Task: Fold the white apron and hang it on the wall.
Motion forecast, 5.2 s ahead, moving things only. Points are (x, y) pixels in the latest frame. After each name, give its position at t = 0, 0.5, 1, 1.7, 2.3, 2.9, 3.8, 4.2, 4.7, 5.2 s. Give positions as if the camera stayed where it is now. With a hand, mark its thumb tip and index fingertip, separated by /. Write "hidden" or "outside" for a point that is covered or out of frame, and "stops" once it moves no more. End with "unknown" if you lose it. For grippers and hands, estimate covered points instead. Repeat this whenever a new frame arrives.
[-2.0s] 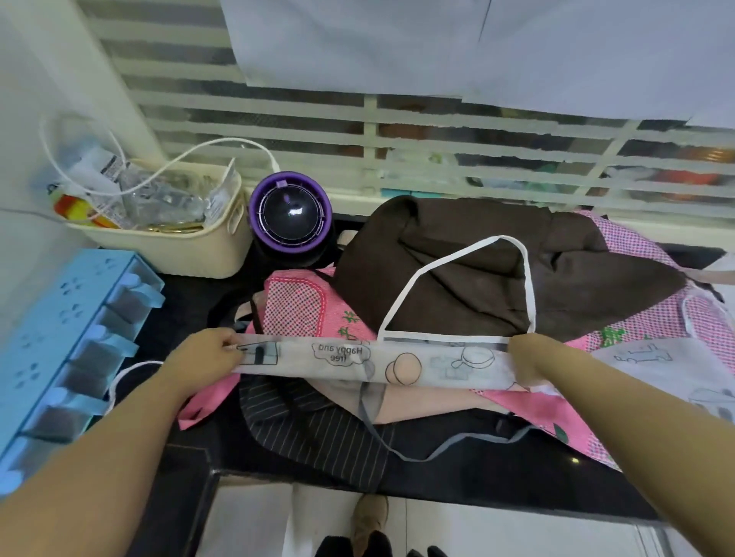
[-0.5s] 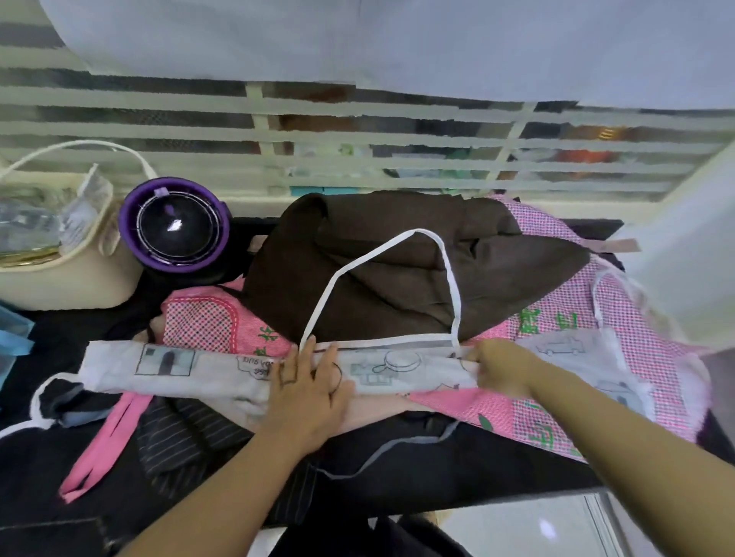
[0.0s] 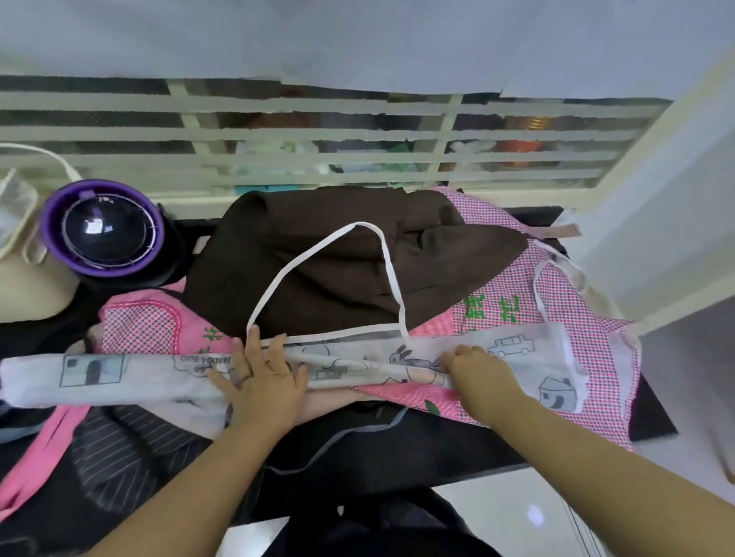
white printed apron: (339, 368) (355, 364) (361, 360) (356, 367) (340, 364) (340, 361) (388, 331) (342, 326) (262, 347) (259, 371)
left hand: (302, 362)/(284, 331) (366, 356)/(365, 350) (356, 340)/(364, 348) (344, 388)/(349, 351) (341, 405)/(349, 348) (337, 383)/(351, 343) (372, 394)/(394, 349) (388, 356)/(397, 334) (318, 380)/(338, 346) (167, 403)/(191, 401)
right hand: (460, 374)/(442, 357) (499, 375)/(482, 358) (502, 345)/(503, 356) (504, 326)/(533, 339) (470, 362)/(471, 337) (476, 356)/(476, 360) (457, 305)/(454, 313) (388, 317)/(373, 276) (331, 349)/(314, 314) (317, 383)/(288, 338)

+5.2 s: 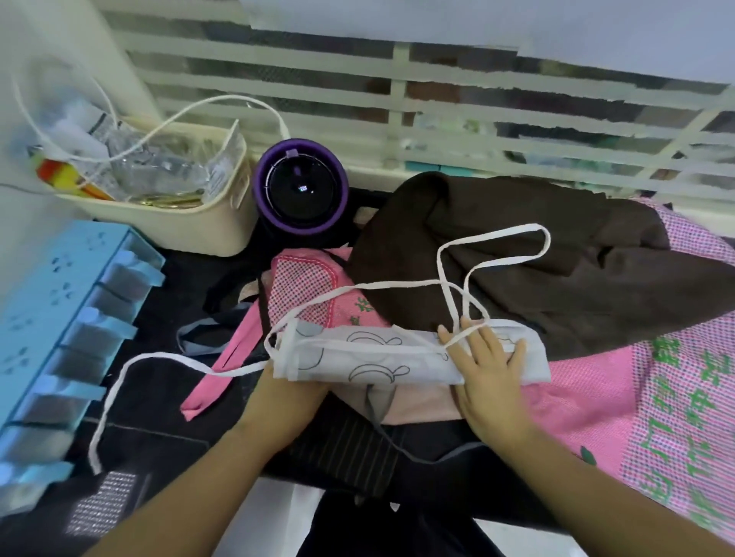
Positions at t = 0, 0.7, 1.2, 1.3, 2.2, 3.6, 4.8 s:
white printed apron: (408, 356) (402, 356) (394, 359) (395, 358) (404, 354) (401, 353) (532, 215)
left hand: (331, 366)/(338, 365) (299, 371)/(304, 357) (310, 372)/(300, 340) (306, 337)/(294, 325) (293, 334)/(292, 340) (408, 386)/(412, 338) (577, 218)/(576, 202)
right hand: (459, 384)/(439, 330) (409, 375)/(418, 352) (411, 364)/(388, 331) (411, 364)/(387, 331) (368, 347)/(370, 336) (525, 280)/(523, 277) (610, 148)/(583, 150)

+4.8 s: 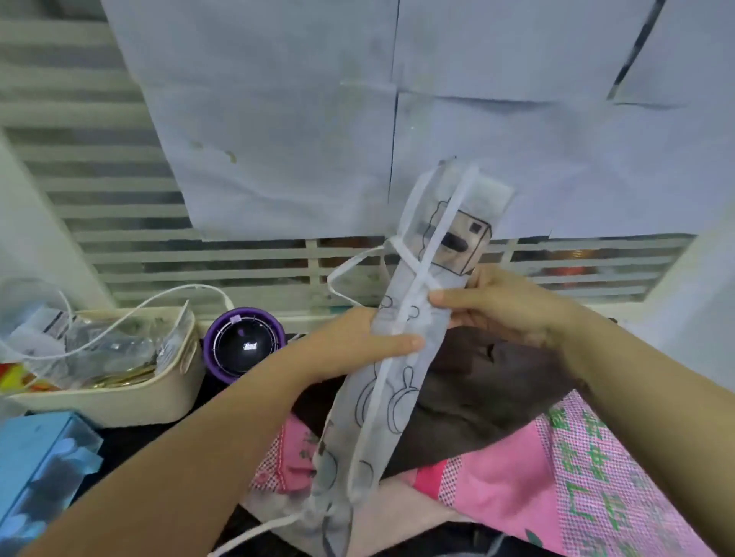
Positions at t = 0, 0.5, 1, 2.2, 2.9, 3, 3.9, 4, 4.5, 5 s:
white printed apron: (402, 342) (449, 236) (459, 202) (380, 245) (452, 247) (450, 244) (443, 246) (446, 243) (447, 219) (459, 225)
left hand: (426, 340)/(427, 329) (476, 198)/(490, 189) (460, 241)/(475, 245) (384, 246)/(386, 245) (403, 151)/(401, 172) (450, 167)/(420, 125) (435, 171)/(448, 124) (440, 160)/(447, 124) outside/(418, 77) (364, 118)/(398, 121)
right hand: (429, 299)/(415, 302) (466, 173)/(440, 163) (497, 155)/(480, 156) (469, 225)/(479, 152) (445, 214)/(429, 189) (441, 206)/(429, 176) (430, 207)/(417, 180) (435, 193)/(411, 174) (440, 165)/(415, 161) (457, 152)/(431, 166)

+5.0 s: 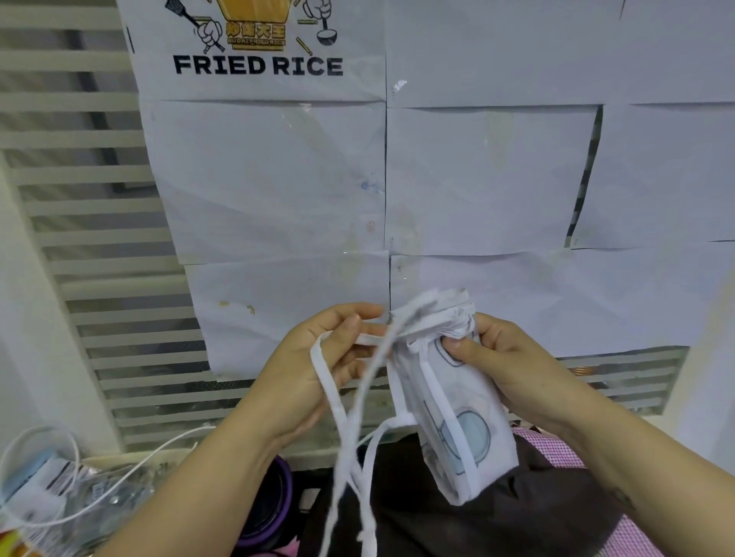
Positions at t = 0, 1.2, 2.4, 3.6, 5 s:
white printed apron: (448, 400) (449, 412) (446, 419) (445, 399) (404, 385)
left hand: (363, 318)/(389, 316) (339, 289)/(396, 295) (422, 287)/(447, 282) (420, 326)/(423, 329) (402, 343)/(397, 339)
right hand: (438, 340)/(420, 338) (464, 380)/(421, 346) (450, 412)/(425, 356) (433, 389)/(423, 342) (453, 334)/(462, 315)

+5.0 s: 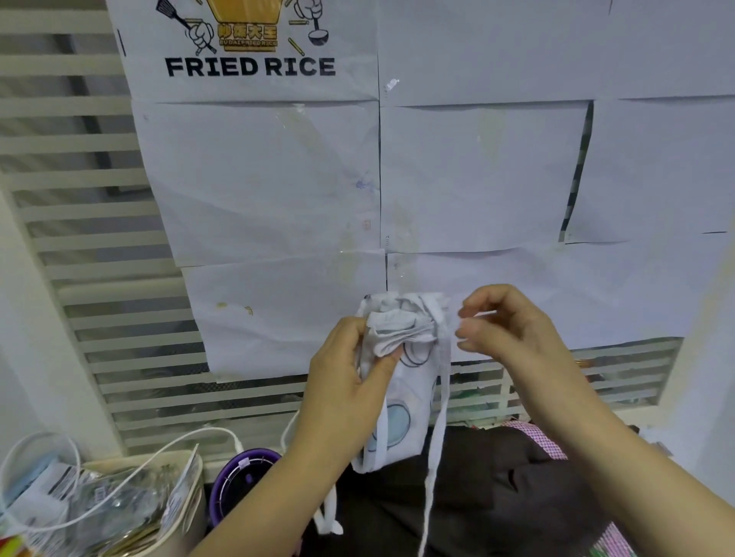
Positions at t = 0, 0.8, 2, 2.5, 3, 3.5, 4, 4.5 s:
white printed apron: (402, 381) (405, 388) (415, 438) (417, 418) (409, 399) (400, 425) (378, 399) (372, 399)
left hand: (399, 339)/(394, 335) (397, 347)/(398, 317) (378, 394)/(389, 395) (378, 428)/(384, 426) (404, 423)/(407, 434) (428, 433)/(420, 394) (391, 408)/(386, 404) (392, 400)/(393, 405)
right hand: (449, 330)/(458, 310) (451, 318)/(446, 320) (421, 416)/(415, 439) (429, 404)/(412, 415) (423, 396)/(416, 403) (410, 417)/(393, 427) (397, 439)/(385, 476) (379, 447)/(383, 467)

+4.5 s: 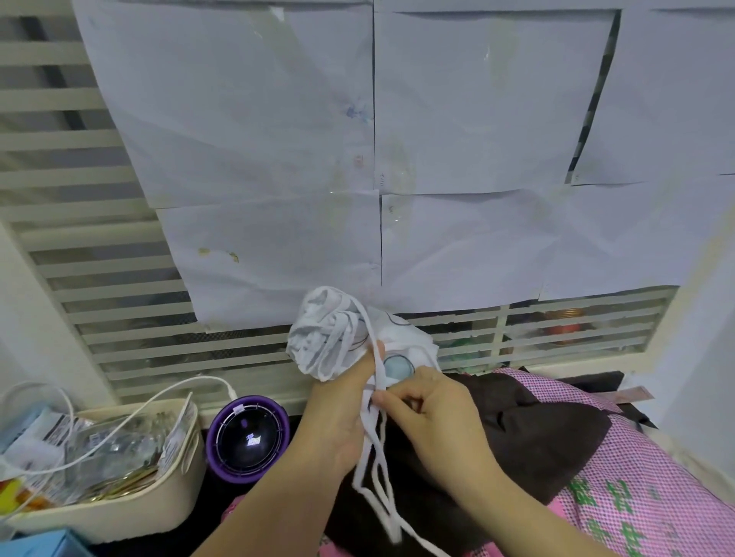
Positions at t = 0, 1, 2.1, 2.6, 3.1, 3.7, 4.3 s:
white printed apron: (365, 345) (371, 331) (361, 363) (369, 374) (410, 400) (411, 518) (420, 546)
left hand: (386, 345)/(387, 350) (385, 328)/(386, 330) unknown
right hand: (372, 391)/(376, 409) (383, 391)/(391, 397) (398, 353)/(388, 375) (404, 370)/(410, 368) (432, 343)/(427, 361) (413, 504)/(412, 489) (420, 535)/(403, 503)

